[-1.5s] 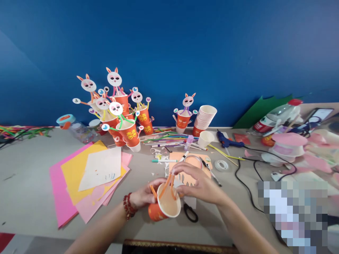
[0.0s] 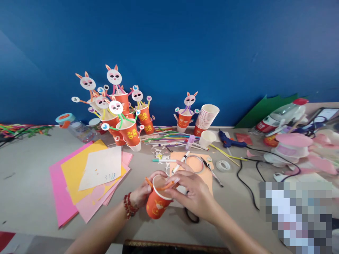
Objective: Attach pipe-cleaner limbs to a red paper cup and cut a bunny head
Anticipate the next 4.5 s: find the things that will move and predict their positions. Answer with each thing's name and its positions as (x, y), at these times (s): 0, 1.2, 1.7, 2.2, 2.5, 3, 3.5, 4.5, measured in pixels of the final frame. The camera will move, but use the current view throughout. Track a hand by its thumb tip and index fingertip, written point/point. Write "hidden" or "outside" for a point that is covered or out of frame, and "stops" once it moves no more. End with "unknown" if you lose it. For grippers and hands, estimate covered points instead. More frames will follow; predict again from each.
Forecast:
red paper cup with orange limbs: (159, 198) (161, 200) (156, 199) (151, 198) (150, 198) (150, 196) (160, 199) (155, 194)
black-handled scissors: (190, 211) (190, 211) (190, 211) (190, 211) (190, 211) (190, 211) (189, 206) (188, 200)
left hand: (151, 188)/(165, 176) (151, 196)/(164, 179) (147, 193)/(162, 177) (145, 183)/(160, 184) (145, 183)/(160, 184) (140, 185)/(159, 182) (148, 198)/(161, 180) (143, 186)/(162, 178)
right hand: (166, 190)/(167, 188) (168, 183)/(170, 186) (191, 174)/(187, 169) (184, 189)/(181, 190) (175, 199)/(171, 200) (191, 195)/(191, 194) (184, 205)/(182, 205) (196, 205)/(192, 199)

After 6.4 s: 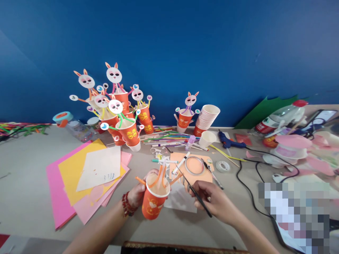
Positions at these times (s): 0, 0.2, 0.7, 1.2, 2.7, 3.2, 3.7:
black-handled scissors: (195, 192) (195, 192) (196, 192) (196, 191) (197, 201) (194, 206) (194, 206)
right hand: (193, 201)/(201, 199) (192, 201)/(202, 199) (192, 201)/(207, 198) (192, 200)/(208, 195) (206, 211)/(201, 195) (229, 156)/(226, 152) (230, 140)/(228, 138)

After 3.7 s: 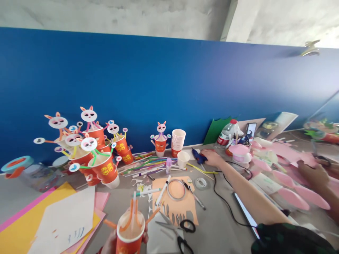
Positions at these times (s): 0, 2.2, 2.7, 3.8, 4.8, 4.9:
red paper cup with orange limbs: hidden (138, 241) (137, 218) stops
blue hot glue gun: (199, 157) hidden (175, 240) (174, 233) stops
left hand: (137, 217)/(145, 209) (130, 241)/(139, 211) (136, 238)/(133, 206) (142, 235)/(135, 205) stops

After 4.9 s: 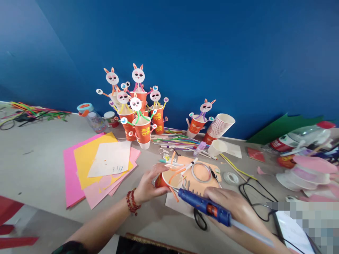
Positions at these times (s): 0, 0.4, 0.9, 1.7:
blue hot glue gun: (204, 206) (203, 206) (202, 206) (214, 207)

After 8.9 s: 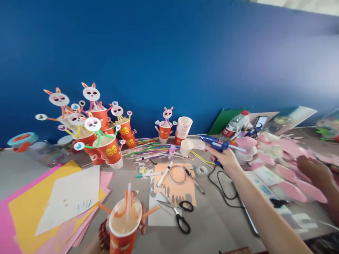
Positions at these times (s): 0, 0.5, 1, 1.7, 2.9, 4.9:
red paper cup with orange limbs: (124, 229) (128, 222) (130, 222) (132, 223) (132, 224) (135, 226)
blue hot glue gun: (216, 144) (207, 142) (205, 153) stops
right hand: (205, 147)/(206, 151) (206, 144)/(206, 141) unknown

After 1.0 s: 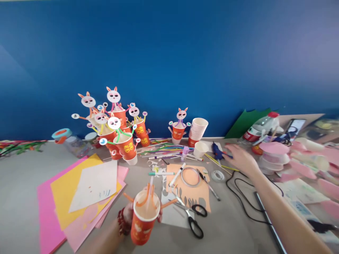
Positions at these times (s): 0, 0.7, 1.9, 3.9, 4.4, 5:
red paper cup with orange limbs: (144, 214) (146, 216) (146, 216) (149, 219) (149, 220) (149, 224)

